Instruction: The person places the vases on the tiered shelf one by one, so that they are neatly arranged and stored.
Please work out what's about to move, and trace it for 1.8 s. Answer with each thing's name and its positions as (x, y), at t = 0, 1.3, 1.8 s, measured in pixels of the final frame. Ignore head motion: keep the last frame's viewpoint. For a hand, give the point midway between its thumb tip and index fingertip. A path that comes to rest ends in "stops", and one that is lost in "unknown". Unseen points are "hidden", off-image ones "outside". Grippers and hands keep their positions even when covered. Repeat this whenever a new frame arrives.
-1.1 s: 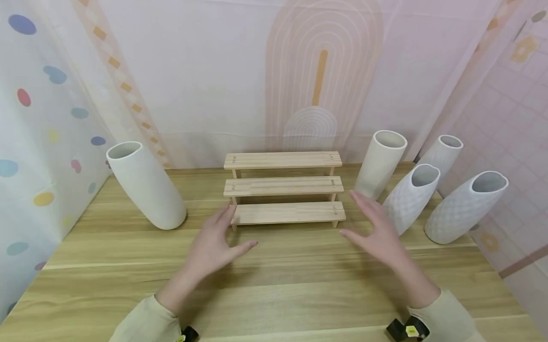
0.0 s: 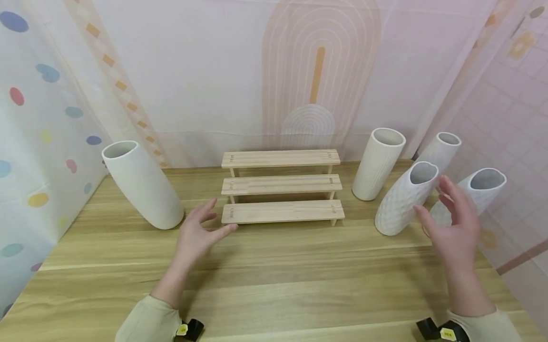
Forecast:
white dimpled vase with heart-shaped mouth: (406, 199) (406, 198) (392, 192)
right hand: (412, 190) (397, 183) (383, 178)

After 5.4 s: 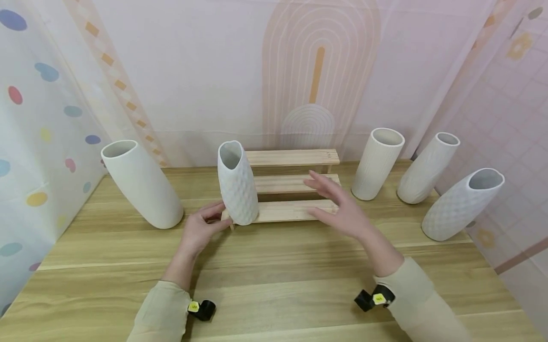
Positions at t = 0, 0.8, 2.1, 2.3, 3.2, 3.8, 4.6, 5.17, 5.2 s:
white dimpled vase with heart-shaped mouth: (461, 204) (461, 204) (461, 204) (461, 204) (455, 207) (412, 197) (349, 189) (331, 185) (331, 185)
right hand: (296, 190) (396, 196) (483, 191) (469, 191) (443, 193) (400, 188) (337, 179) (319, 174) (318, 174)

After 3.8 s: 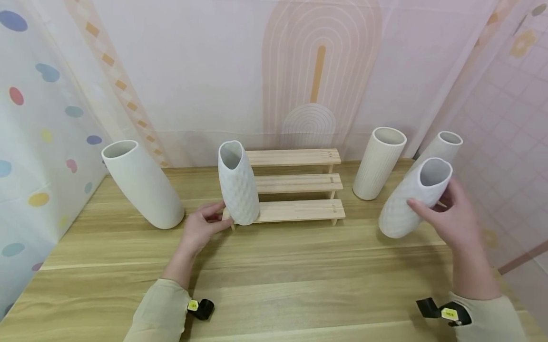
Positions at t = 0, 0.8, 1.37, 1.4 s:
white dimpled vase with heart-shaped mouth: (414, 198) (350, 189) (332, 185) (332, 185)
right hand: (401, 187) (338, 179) (320, 174) (319, 174)

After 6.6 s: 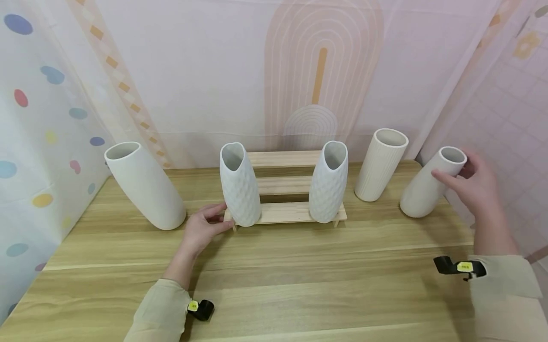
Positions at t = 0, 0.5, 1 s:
white tapered vase with narrow round mouth: (431, 183) (410, 201) (374, 212)
right hand: (424, 162) (403, 179) (367, 190)

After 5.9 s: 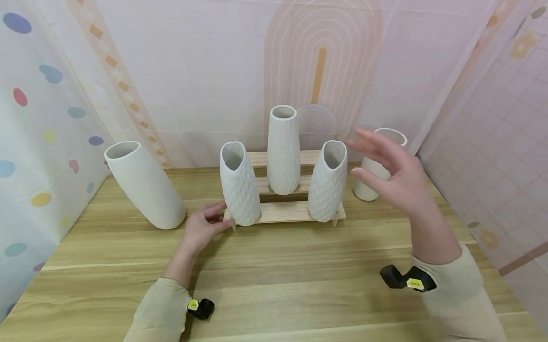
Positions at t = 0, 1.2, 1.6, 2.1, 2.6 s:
right hand: (341, 153) (391, 169) (390, 163) (385, 155) (365, 152)

